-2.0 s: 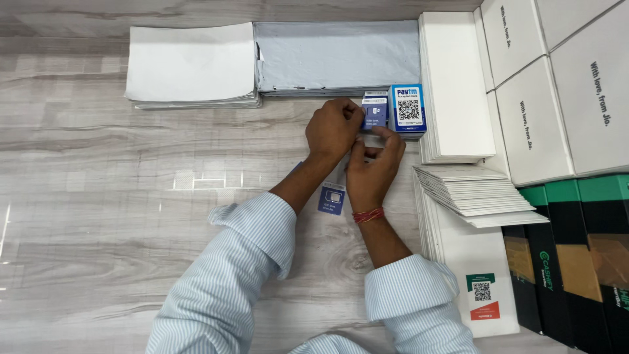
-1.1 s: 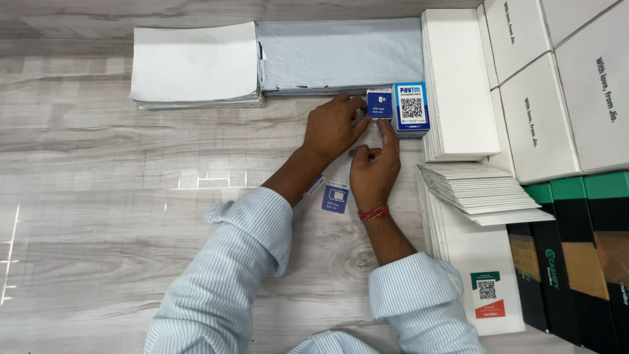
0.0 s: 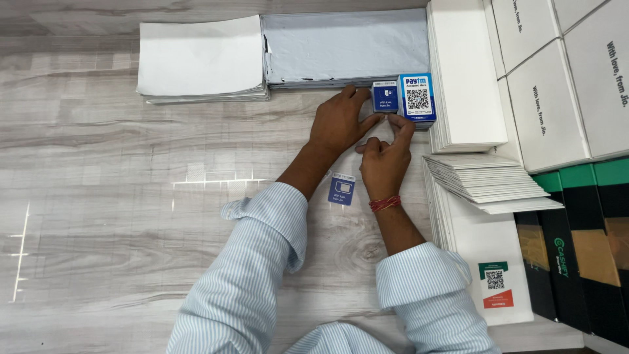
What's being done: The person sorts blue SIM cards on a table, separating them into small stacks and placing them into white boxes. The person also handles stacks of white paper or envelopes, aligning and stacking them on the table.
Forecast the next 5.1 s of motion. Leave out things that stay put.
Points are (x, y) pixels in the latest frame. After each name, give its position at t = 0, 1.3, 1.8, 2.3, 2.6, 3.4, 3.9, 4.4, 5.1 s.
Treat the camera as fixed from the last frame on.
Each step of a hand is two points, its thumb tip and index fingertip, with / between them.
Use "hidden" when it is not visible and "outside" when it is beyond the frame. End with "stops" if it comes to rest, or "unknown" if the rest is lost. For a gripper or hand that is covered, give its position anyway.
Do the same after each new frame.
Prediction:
blue SIM card: (341, 189) (327, 140) (338, 144) (327, 155) (326, 162) (332, 165) (330, 171) (330, 127) (324, 132)
blue SIM card: hidden (281, 149) (299, 137) (303, 135) (305, 131) (276, 109) (281, 114) (313, 130) (302, 130)
left hand: (379, 117)/(366, 96) (289, 160)/(280, 117) (300, 154)/(286, 127) (306, 146)/(302, 136) (316, 157)/(310, 144) (273, 113)/(277, 107) (279, 117)/(281, 110) (305, 133)/(306, 130) (312, 140)/(312, 137)
right hand: (374, 139)/(391, 116) (318, 152)/(338, 125) (323, 145)/(343, 128) (316, 147)/(318, 128) (317, 147)/(318, 133) (319, 170)/(330, 157) (325, 177)/(335, 163) (327, 131)/(325, 127) (319, 137)/(333, 127)

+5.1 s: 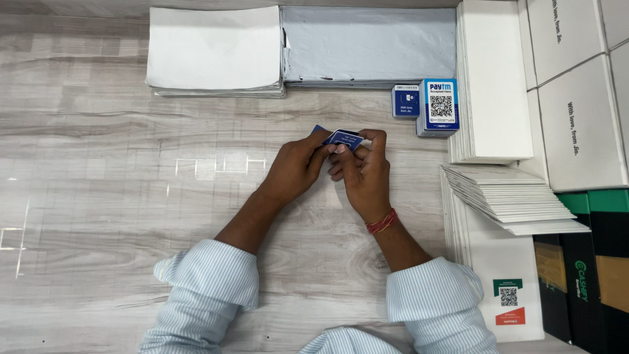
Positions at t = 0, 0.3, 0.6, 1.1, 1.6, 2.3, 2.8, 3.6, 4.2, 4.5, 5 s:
blue SIM card: (346, 140) (333, 134) (351, 142) (364, 138) (367, 140) (349, 144) (348, 139) (343, 144) (343, 145) (343, 145) (350, 137)
blue SIM card: (322, 136) (329, 144) (341, 143) (357, 142) (362, 140) (344, 144) (343, 139) (340, 145) (341, 146) (341, 146) (348, 139)
blue SIM card: hidden hidden (327, 146) (321, 149) (325, 135) (336, 155) (338, 147) (335, 146) (338, 147) (339, 147) (346, 140)
left hand: (333, 147)/(333, 143) (320, 137)/(320, 135) (336, 152)/(334, 135) (328, 158)/(315, 134) (323, 135)/(326, 131) (331, 148)/(330, 136) (333, 149)/(329, 127) (337, 150)/(326, 145) (336, 151)/(325, 146) (336, 150)/(329, 145) (335, 144)/(335, 129)
right hand: (341, 146)/(355, 135) (349, 143)/(367, 123) (359, 144)/(358, 135) (364, 141)/(367, 136) (359, 142)/(374, 133) (350, 150)/(358, 138) (356, 144)/(359, 132) (355, 146)/(352, 137) (353, 148)/(347, 136) (347, 153)/(343, 136) (352, 142)/(356, 133)

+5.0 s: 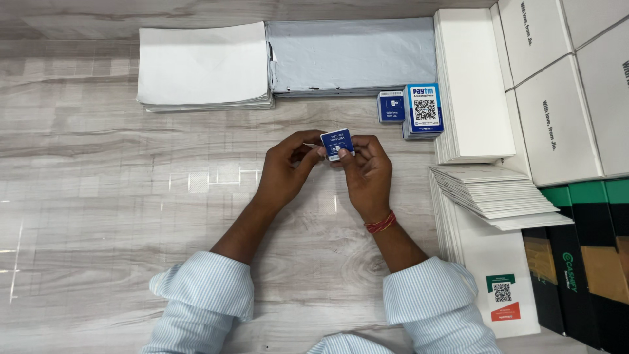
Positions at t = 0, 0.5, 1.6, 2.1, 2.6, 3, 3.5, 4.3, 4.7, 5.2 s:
blue SIM card: (338, 144) (321, 146) (336, 142) (330, 149) (338, 149) (341, 151) (345, 147) hidden hidden hidden
blue SIM card: (337, 146) (319, 148) (312, 143) (307, 143) (325, 144) (331, 142) (344, 148) hidden hidden hidden
blue SIM card: (335, 147) (317, 149) (312, 144) (306, 144) (304, 143) (325, 150) (342, 149) (388, 110) (393, 104) (391, 104)
left hand: (324, 150)/(323, 136) (315, 144)/(334, 149) (319, 144)/(328, 136) (313, 144)/(322, 134) (310, 141)/(317, 142) (318, 145)/(320, 131) (338, 153)/(336, 144) (392, 118)/(364, 114) (390, 121)/(376, 114) (395, 124)/(374, 114)
right hand: (340, 148)/(344, 139) (323, 162)/(340, 132) (342, 150)/(350, 143) (330, 151)/(336, 156) (335, 150)/(337, 151) (336, 153)/(330, 149) (349, 155)/(346, 136) (401, 136)/(405, 134) (396, 138)/(399, 128) (407, 137)/(416, 133)

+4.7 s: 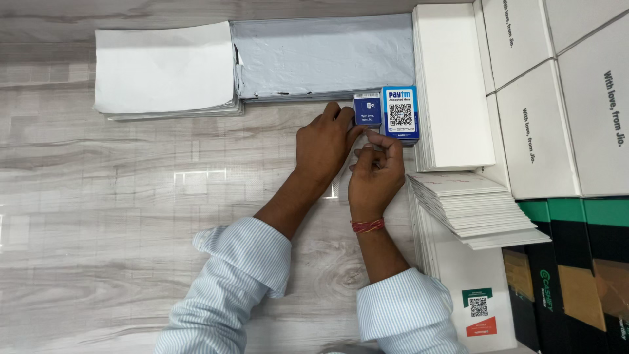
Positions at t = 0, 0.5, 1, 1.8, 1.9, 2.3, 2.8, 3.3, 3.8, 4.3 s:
stack of folded white QR cards: (467, 255) (467, 255) (467, 255) (467, 255) (467, 255) (467, 255) (467, 255) (470, 244) (369, 252) (348, 253)
left hand: (363, 128)/(348, 121) (368, 131)/(346, 121) (367, 132)/(347, 121) (369, 137)/(349, 121) (369, 139)/(348, 122) (368, 139)/(346, 125) (367, 191)/(363, 168) (445, 221)/(451, 190) (323, 258)/(310, 227) (306, 256)/(306, 205)
right hand: (368, 147)/(370, 137) (379, 146)/(388, 141) (388, 148)/(396, 145) (378, 157)/(396, 150) (377, 157)/(395, 151) (366, 157)/(373, 155) (361, 195)/(367, 186) (507, 236)/(531, 239) (362, 268)/(395, 225) (331, 262)/(353, 215)

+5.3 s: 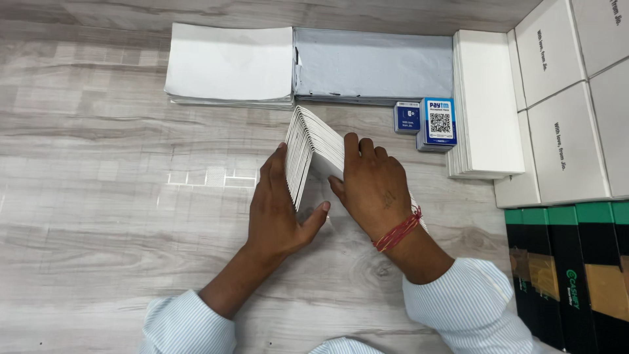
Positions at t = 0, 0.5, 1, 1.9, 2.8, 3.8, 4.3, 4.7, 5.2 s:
stack of folded white QR cards: (332, 162) (337, 164) (336, 159) (344, 148) (344, 148) (368, 156) (399, 212) (400, 210) (396, 207)
left hand: (321, 199)/(281, 145) (336, 124)/(323, 120) (332, 126)/(313, 106) (320, 175)/(301, 134) (318, 169)/(299, 133) (339, 174)/(326, 136) (380, 198)/(380, 143) (385, 196)/(382, 162) (372, 193)/(371, 148)
right hand: (333, 182)/(351, 149) (328, 183)/(346, 141) (338, 182)/(365, 158) (353, 178)/(384, 160) (350, 176)/(384, 157) (371, 184)/(408, 167) (391, 211)/(424, 189) (352, 236)/(397, 194) (360, 222)/(402, 179)

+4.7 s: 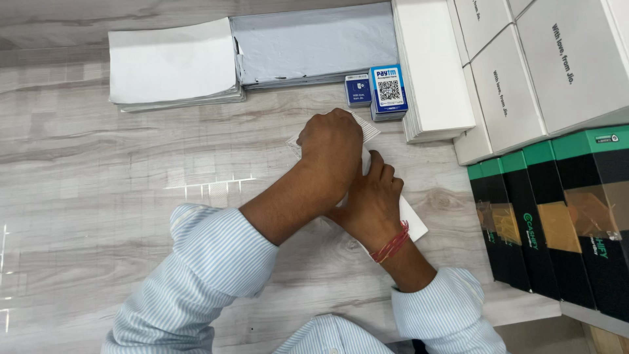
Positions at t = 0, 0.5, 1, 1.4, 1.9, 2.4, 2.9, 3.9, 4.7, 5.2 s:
stack of folded white QR cards: (362, 180) (356, 177) (375, 186) (416, 205) (456, 212) (464, 203) (465, 201) (460, 203) (461, 216) (461, 216)
left hand: (338, 168)/(330, 134) (322, 167)/(312, 122) (335, 193)/(327, 145) (384, 191)/(392, 147) (424, 191)/(429, 159) (428, 182)/(428, 147) (428, 181)/(429, 144) (426, 175)/(411, 150) (415, 198)/(411, 176) (307, 174)/(298, 136)
right hand: (314, 212)/(353, 164) (321, 198)/(354, 149) (349, 220)/(372, 167) (373, 215)/(411, 181) (412, 212)/(437, 195) (419, 202)/(440, 190) (421, 195)/(440, 184) (419, 198)/(465, 178) (422, 211)/(430, 194) (364, 215)/(385, 190)

